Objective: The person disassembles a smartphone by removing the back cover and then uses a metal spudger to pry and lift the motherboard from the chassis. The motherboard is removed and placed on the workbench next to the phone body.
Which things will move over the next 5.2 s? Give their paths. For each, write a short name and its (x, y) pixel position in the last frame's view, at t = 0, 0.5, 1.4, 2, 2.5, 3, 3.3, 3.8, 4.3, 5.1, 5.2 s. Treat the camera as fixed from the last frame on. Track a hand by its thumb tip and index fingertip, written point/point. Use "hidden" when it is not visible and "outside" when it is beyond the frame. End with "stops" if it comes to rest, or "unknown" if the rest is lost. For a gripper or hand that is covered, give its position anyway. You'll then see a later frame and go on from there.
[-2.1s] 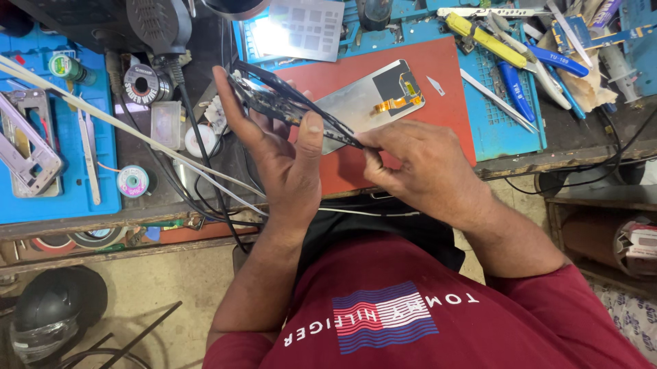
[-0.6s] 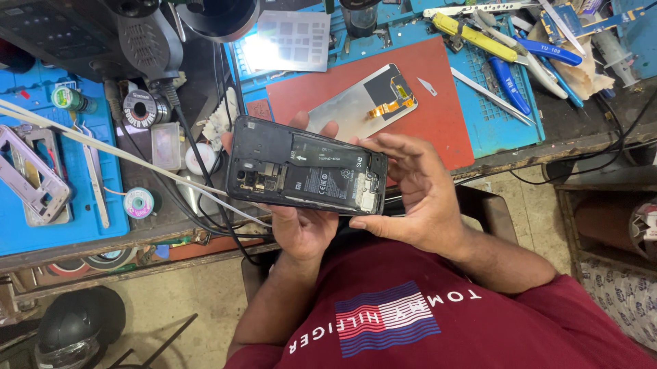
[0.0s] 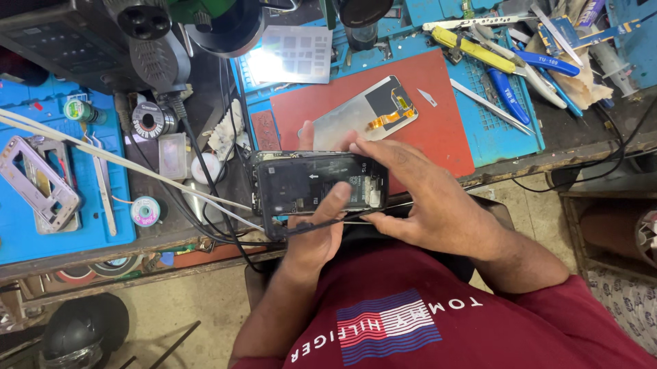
smartphone chassis with battery: (320, 182) (315, 190) (340, 190) (369, 182) (368, 187) (363, 197) (379, 208) (388, 215) (376, 222) stops
black phone back cover frame: (322, 195) (337, 210) (471, 62) stops
metal spudger tool: (492, 107) (492, 107) (492, 107) (492, 107) (492, 107) (492, 107) (497, 93) (499, 111) (514, 125) (468, 176) (460, 177)
phone motherboard: hidden (268, 194) (303, 171) (356, 150) (359, 153) (352, 163) (368, 174) (378, 182) (369, 188) (366, 190) (363, 191)
left hand: (345, 189)/(305, 128) (364, 192)/(311, 132) (382, 217)/(356, 133) (374, 187)/(376, 165) (373, 187)/(371, 162) (364, 189)/(367, 170) (375, 196)/(386, 187) (384, 205)/(393, 192) (370, 205)/(383, 195) stops
right hand: (370, 221)/(360, 140) (378, 227)/(377, 137) (439, 150)/(456, 102) (412, 202)/(403, 180) (406, 207)/(400, 183) (483, 125)/(491, 116) (513, 123)/(521, 114) (505, 124)/(519, 126) (522, 137)/(535, 132) (458, 191)/(464, 180) (442, 195)/(450, 181)

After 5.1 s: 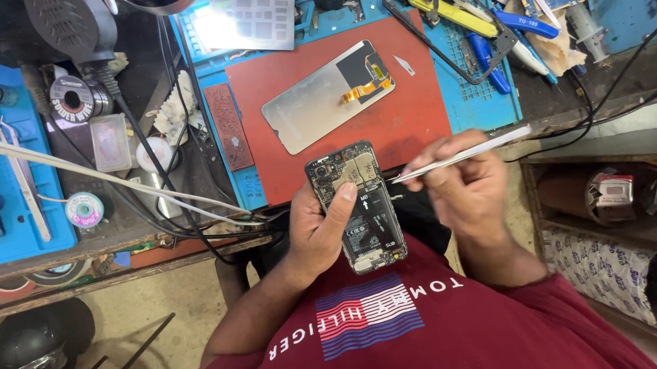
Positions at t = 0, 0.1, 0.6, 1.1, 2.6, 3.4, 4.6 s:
metal spudger tool: (462, 155) (452, 157) (448, 162) (436, 168) (417, 161) (429, 190) (409, 189)
left hand: (348, 189)/(360, 177) (344, 190)/(357, 176) (344, 189)/(357, 177) (345, 189)/(359, 175) (363, 197)/(363, 175) (374, 196)/(362, 172) (327, 197)/(354, 170)
right hand: (442, 168)/(449, 157) (426, 174)/(434, 159) (414, 175)/(427, 159) (410, 177)/(421, 163) (412, 171)/(416, 156) (403, 189)/(420, 177) (388, 192)/(405, 179)

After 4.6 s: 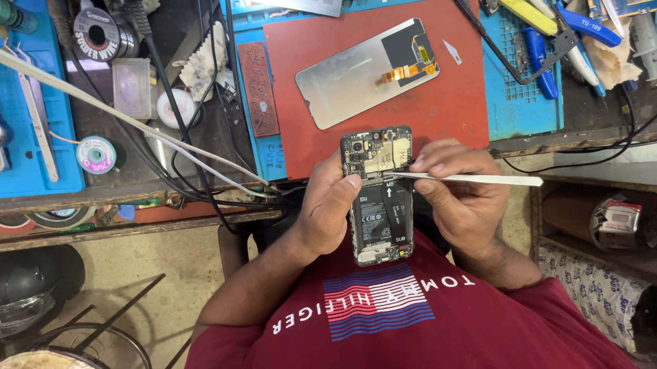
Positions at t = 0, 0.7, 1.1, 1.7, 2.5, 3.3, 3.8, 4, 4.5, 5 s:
metal spudger tool: (464, 178) (443, 177) (473, 172) (454, 186) (494, 168) (496, 179) (473, 158) (461, 160) (452, 161) (491, 144)
left hand: (356, 177)/(387, 154) (348, 174)/(382, 155) (351, 178)/(381, 154) (353, 178)/(385, 158) (374, 168)/(391, 152) (382, 173)/(382, 145) (380, 173)/(346, 106) (380, 177)/(358, 118) (379, 179)/(361, 113) (381, 181)/(366, 130)
right hand: (419, 182)/(440, 171) (409, 185)/(427, 174) (435, 180)/(455, 167) (408, 189)/(430, 179) (469, 172)/(479, 160) (448, 169)/(467, 160) (445, 166)/(456, 154) (443, 166)/(454, 158) (443, 167)/(449, 158) (460, 146)/(450, 135)

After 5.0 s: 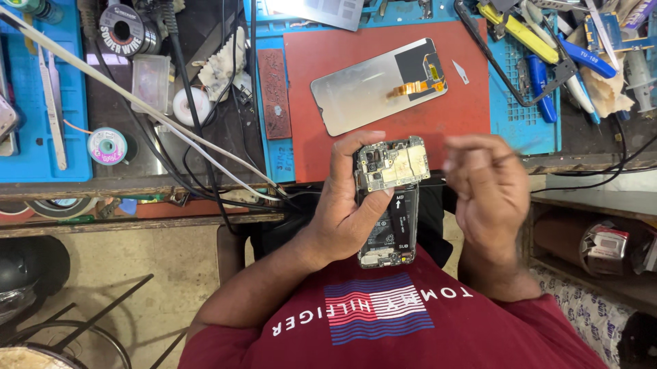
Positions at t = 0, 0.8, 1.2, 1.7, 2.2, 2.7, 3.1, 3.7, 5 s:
metal spudger tool: (497, 159) (477, 217) (469, 207) (470, 199) (468, 198) (471, 203) (471, 203) (471, 204) (476, 209)
phone motherboard: (392, 165) (427, 142) (422, 132) (423, 126) (426, 124) (431, 128) (434, 125) (436, 125) (420, 150)
left hand: (390, 189)/(379, 138) (383, 179)/(378, 127) (386, 178)/(382, 130) (387, 180)/(385, 131) (389, 188)/(383, 129) (387, 187)/(381, 125) stops
right hand: (467, 160)/(458, 148) (443, 162)/(449, 169) (440, 150)/(445, 158) (441, 147)/(445, 152) (445, 148)/(447, 149) (449, 151)/(451, 155) (447, 155)/(453, 155) (446, 156)/(455, 155) (445, 163)/(448, 169)

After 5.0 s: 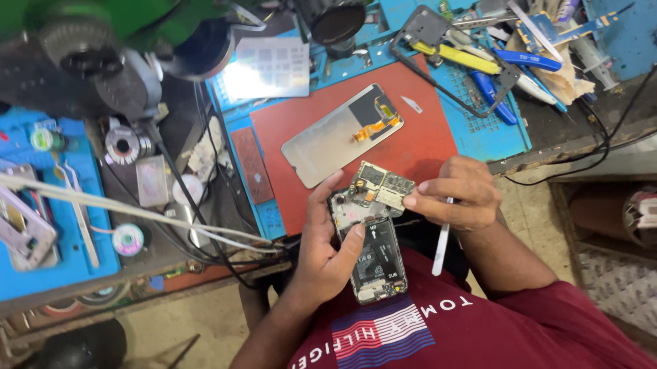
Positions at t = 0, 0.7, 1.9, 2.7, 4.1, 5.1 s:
smartphone chassis with battery: (369, 244) (356, 250) (359, 249) (359, 249) (359, 246) (365, 247)
metal spudger tool: (445, 232) (425, 231) (426, 226) (425, 226) (426, 224) (459, 189)
phone motherboard: (382, 189) (370, 198) (367, 197) (366, 196) (371, 195) (380, 183)
left hand: (360, 229)/(340, 174) (353, 225)/(348, 193) (353, 222)/(350, 192) (353, 221)/(351, 192) (359, 225)/(355, 193) (358, 215)/(360, 196)
right hand: (408, 194)/(409, 200) (395, 189)/(399, 198) (395, 189)/(396, 191) (395, 194)/(396, 190) (395, 191)/(399, 189) (405, 188)/(400, 149)

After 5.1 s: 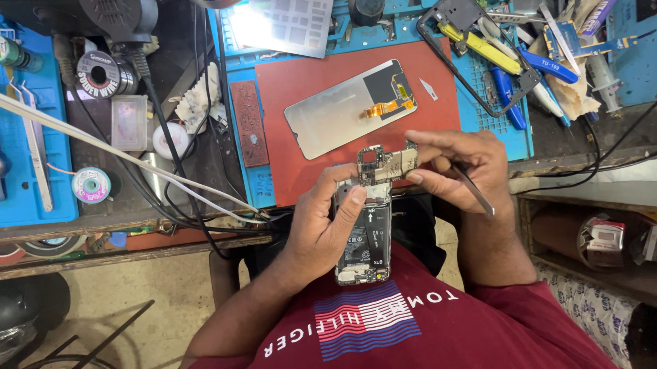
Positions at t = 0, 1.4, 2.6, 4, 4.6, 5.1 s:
left hand: (361, 194)/(366, 175) (376, 204)/(373, 183) stops

